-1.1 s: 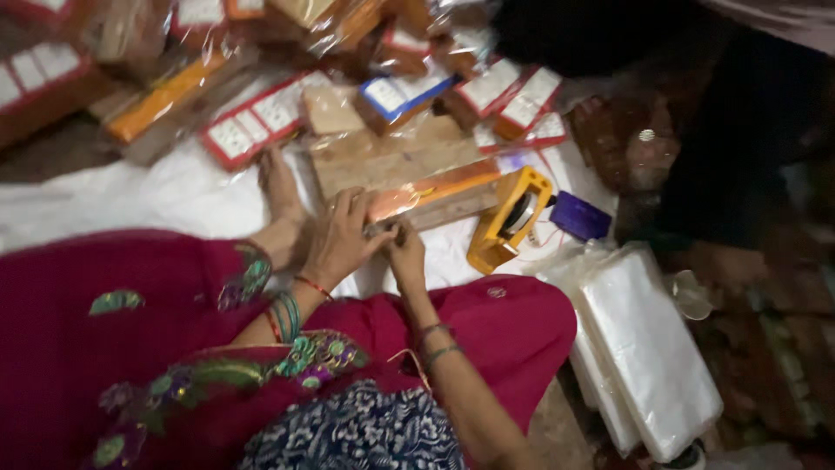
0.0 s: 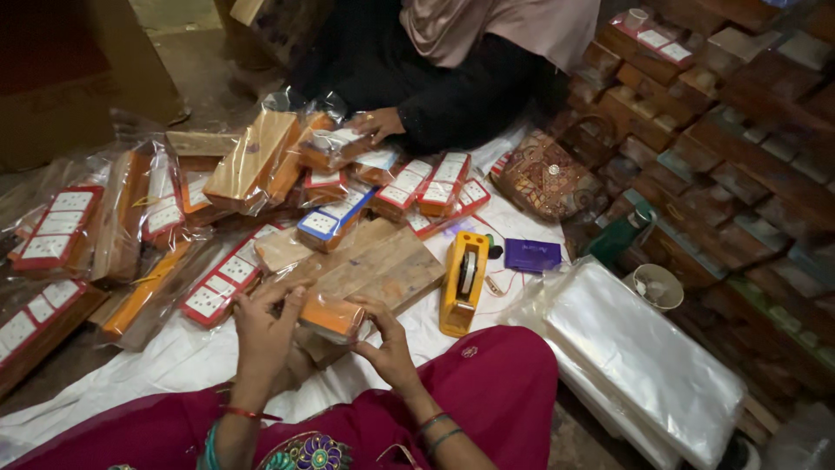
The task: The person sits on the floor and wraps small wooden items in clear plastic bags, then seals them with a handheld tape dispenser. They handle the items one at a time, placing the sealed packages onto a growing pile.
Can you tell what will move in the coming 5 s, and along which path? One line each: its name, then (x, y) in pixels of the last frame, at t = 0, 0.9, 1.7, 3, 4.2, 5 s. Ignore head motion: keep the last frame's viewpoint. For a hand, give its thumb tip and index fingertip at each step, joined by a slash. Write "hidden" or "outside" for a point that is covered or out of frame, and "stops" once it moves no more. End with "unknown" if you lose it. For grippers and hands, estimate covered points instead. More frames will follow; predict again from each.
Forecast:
orange-faced wooden box in a clear plastic bag: (329, 320) (309, 336) (334, 326) (342, 268) (344, 257) (349, 265)
left hand: (301, 289)/(307, 282) (270, 307)/(270, 310) (308, 298)/(298, 293) (338, 288)/(336, 226) (357, 269)/(329, 226) (340, 275)/(347, 242)
right hand: (349, 345)/(353, 306) (348, 353)/(350, 317) (355, 346)/(360, 311) (494, 279)/(500, 279) (419, 266)/(415, 263) (370, 277)/(379, 269)

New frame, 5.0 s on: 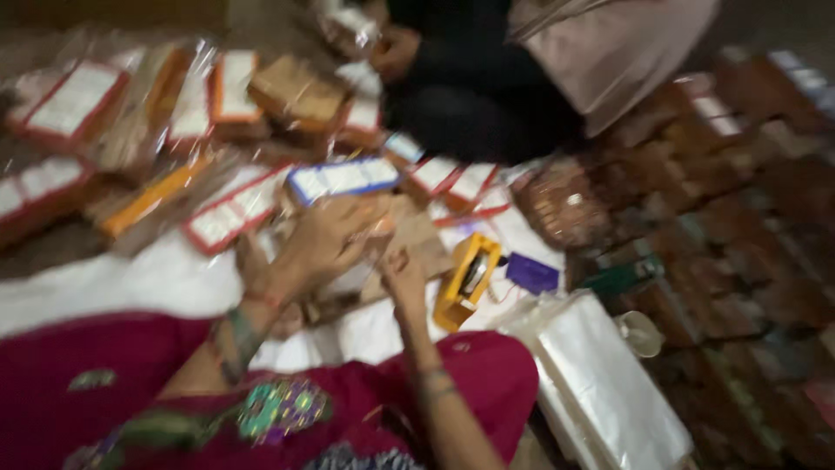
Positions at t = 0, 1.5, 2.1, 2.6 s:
orange-faced wooden box in a clear plastic bag: (369, 232) (376, 232) (402, 231) (403, 232)
left hand: (366, 240)/(382, 210) (368, 244)/(363, 222) (398, 253)/(392, 225) (403, 254)/(392, 219)
right hand: (381, 249)/(390, 245) (433, 268)/(439, 247) (472, 286)/(470, 286) (469, 302)/(467, 303)

